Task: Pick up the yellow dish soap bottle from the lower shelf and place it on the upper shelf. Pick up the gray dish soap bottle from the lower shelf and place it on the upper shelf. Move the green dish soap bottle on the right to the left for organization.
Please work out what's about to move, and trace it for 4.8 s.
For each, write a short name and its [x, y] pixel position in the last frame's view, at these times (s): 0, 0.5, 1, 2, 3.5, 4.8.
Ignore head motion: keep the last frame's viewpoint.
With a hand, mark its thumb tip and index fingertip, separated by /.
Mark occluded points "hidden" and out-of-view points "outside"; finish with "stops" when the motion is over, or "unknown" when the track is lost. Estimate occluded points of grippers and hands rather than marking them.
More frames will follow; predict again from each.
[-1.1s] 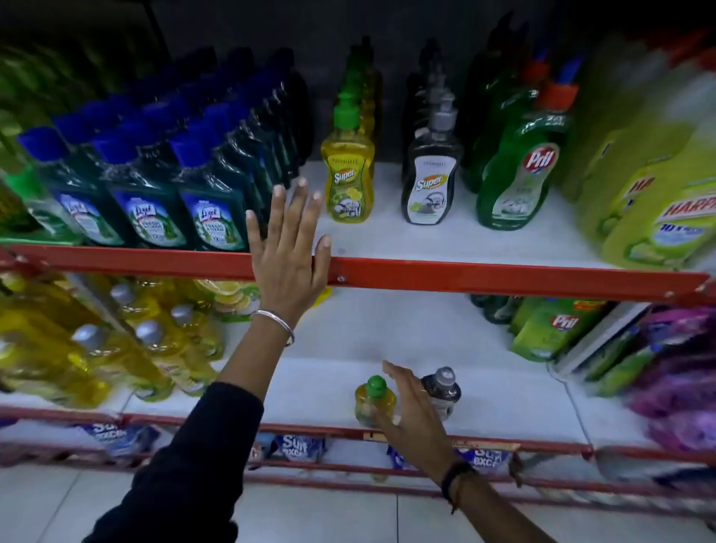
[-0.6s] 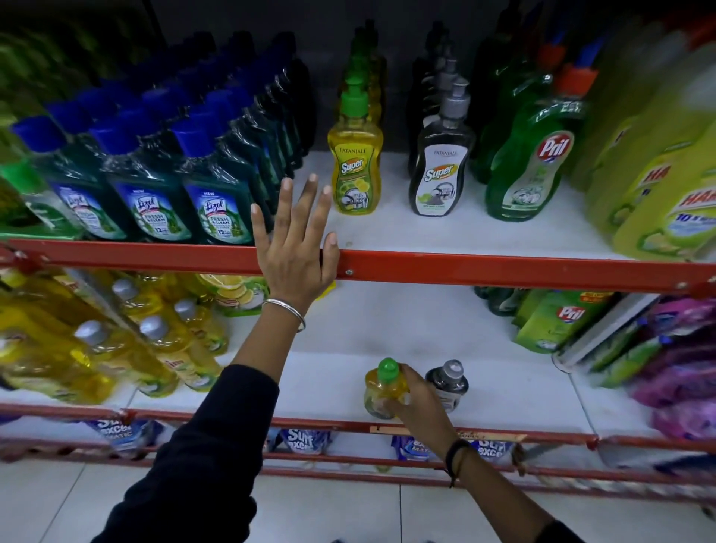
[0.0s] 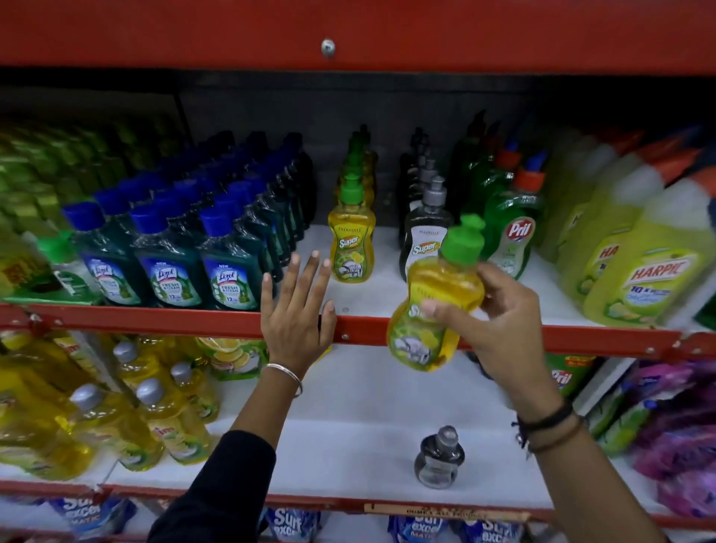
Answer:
yellow dish soap bottle with green cap: [436, 300] [357, 261] stops
gray dish soap bottle: [440, 459] [440, 459] [440, 459] [444, 443] [444, 264] [444, 264]
left hand: [327, 291]/[319, 254] [327, 290]/[316, 253] [323, 297]/[316, 259] [322, 297]/[311, 259] [407, 264]/[394, 217] [407, 265]/[390, 217]
right hand: [421, 305]/[437, 266] [341, 262]/[361, 232] [399, 285]/[415, 256] [438, 463]/[440, 429] [579, 268]/[593, 249] outside

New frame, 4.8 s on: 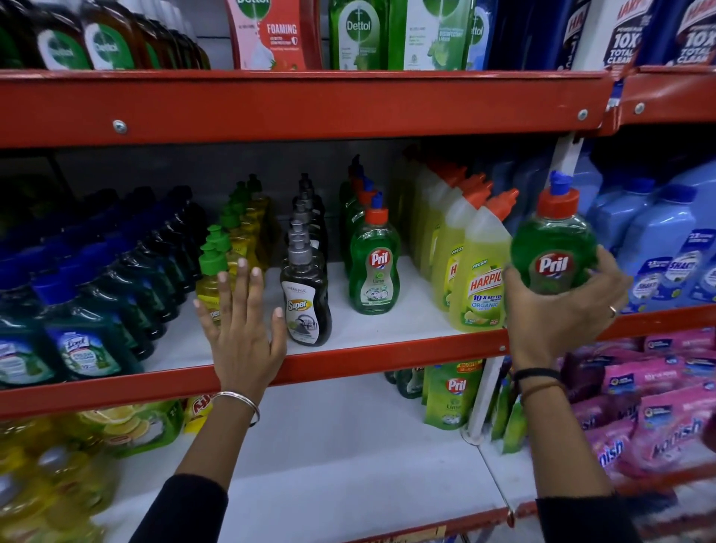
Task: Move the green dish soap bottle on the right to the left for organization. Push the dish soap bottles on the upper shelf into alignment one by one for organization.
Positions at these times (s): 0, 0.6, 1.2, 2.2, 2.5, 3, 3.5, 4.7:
yellow dish soap bottle with green cap: [214, 294] [214, 294] [214, 294] [214, 294] [214, 294] [214, 294] [214, 294] [199, 312]
green Pril dish soap bottle: [554, 252] [385, 277] [386, 282] stops
left hand: [273, 305]/[247, 263] [275, 306]/[248, 264] [372, 294]/[355, 267] [330, 302]/[345, 276] [271, 282]/[279, 262] [254, 294]/[285, 271] [251, 302]/[276, 276] [111, 313]/[181, 280]
right hand: [513, 259]/[591, 250] [353, 280]/[414, 260] [437, 269]/[419, 270] [458, 285]/[415, 289] [364, 321]/[345, 298] [357, 290]/[325, 277] [352, 296]/[326, 280] [261, 292]/[241, 293]

